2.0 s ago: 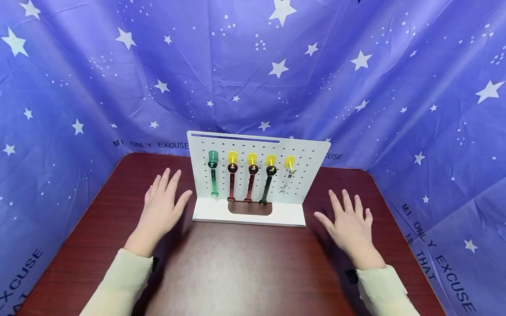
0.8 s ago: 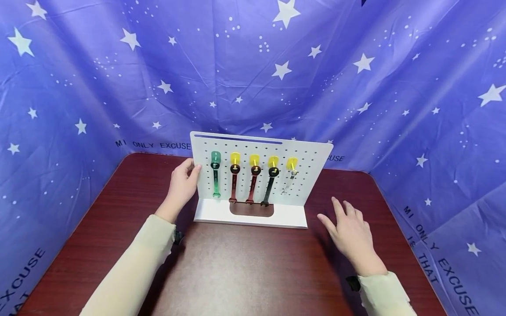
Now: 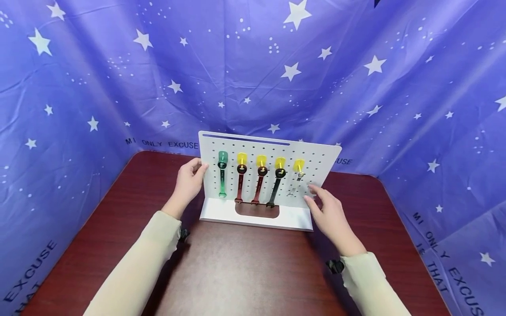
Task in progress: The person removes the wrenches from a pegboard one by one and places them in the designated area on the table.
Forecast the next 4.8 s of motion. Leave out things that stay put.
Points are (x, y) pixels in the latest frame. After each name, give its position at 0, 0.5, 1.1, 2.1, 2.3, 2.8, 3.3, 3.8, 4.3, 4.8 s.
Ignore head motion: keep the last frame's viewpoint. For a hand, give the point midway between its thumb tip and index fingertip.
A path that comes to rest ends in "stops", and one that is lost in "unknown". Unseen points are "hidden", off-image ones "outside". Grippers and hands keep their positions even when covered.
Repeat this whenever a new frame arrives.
small silver wrench: (296, 186) (295, 185) (295, 190) (299, 195) (300, 194) (303, 196) (309, 200) (313, 206) (318, 212) (321, 216)
right hand: (311, 192) (300, 185) (299, 191) (305, 191) (305, 191) (307, 191) (313, 196) (317, 202) (322, 208) (325, 212)

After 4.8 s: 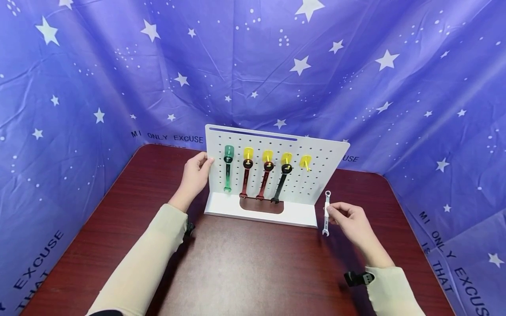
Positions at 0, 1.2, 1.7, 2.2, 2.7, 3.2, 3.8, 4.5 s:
small silver wrench: (327, 213) (329, 221) (329, 224) (329, 228) (328, 231) (326, 233) (328, 236) (329, 238)
right hand: (331, 209) (334, 216) (334, 220) (334, 225) (332, 228) (331, 231) (333, 235) (336, 236)

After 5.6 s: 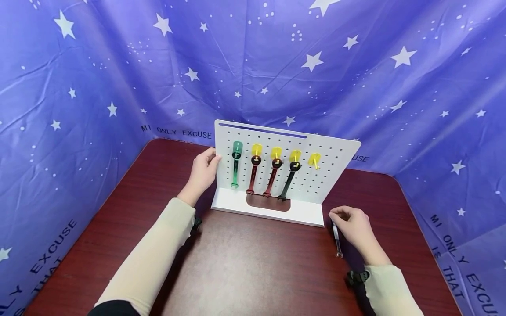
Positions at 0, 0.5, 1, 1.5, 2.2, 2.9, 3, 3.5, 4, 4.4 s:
black ratchet wrench: (289, 181) (289, 181) (289, 181) (289, 181) (289, 181) (288, 182) (289, 182) (288, 186) (289, 191) (291, 195)
right hand: (335, 214) (328, 207) (318, 197) (306, 191) (296, 183) (292, 184) (293, 184) (293, 187) (294, 190) (295, 192)

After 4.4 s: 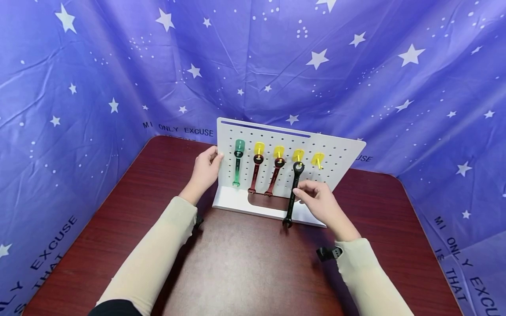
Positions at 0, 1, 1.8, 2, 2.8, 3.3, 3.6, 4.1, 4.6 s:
black ratchet wrench: (293, 195) (294, 197) (301, 198) (302, 201) (310, 210) (314, 213) (317, 215) (323, 219) (331, 223)
right hand: (298, 192) (299, 193) (306, 196) (307, 197) (314, 207) (319, 209) (322, 211) (327, 214) (336, 217)

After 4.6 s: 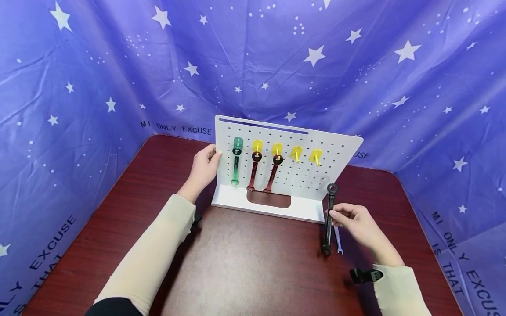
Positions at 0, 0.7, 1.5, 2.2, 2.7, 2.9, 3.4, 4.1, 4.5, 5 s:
black ratchet wrench: (330, 219) (341, 227) (350, 237) (351, 244) stops
right hand: (335, 214) (345, 221) (353, 231) (354, 239) (354, 241) (355, 242) (358, 234) (348, 213) (338, 208) (327, 205)

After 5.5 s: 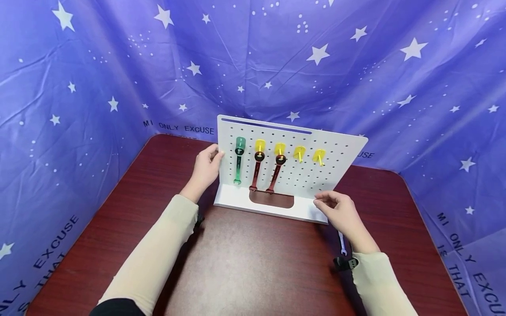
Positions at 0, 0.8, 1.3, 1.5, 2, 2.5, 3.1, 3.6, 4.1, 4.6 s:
large red ratchet wrench: (276, 175) (276, 175) (276, 175) (276, 175) (276, 175) (275, 175) (276, 183) (276, 187) stops
right hand: (319, 201) (304, 189) (295, 184) (292, 183) (284, 178) (278, 179) (279, 183) stops

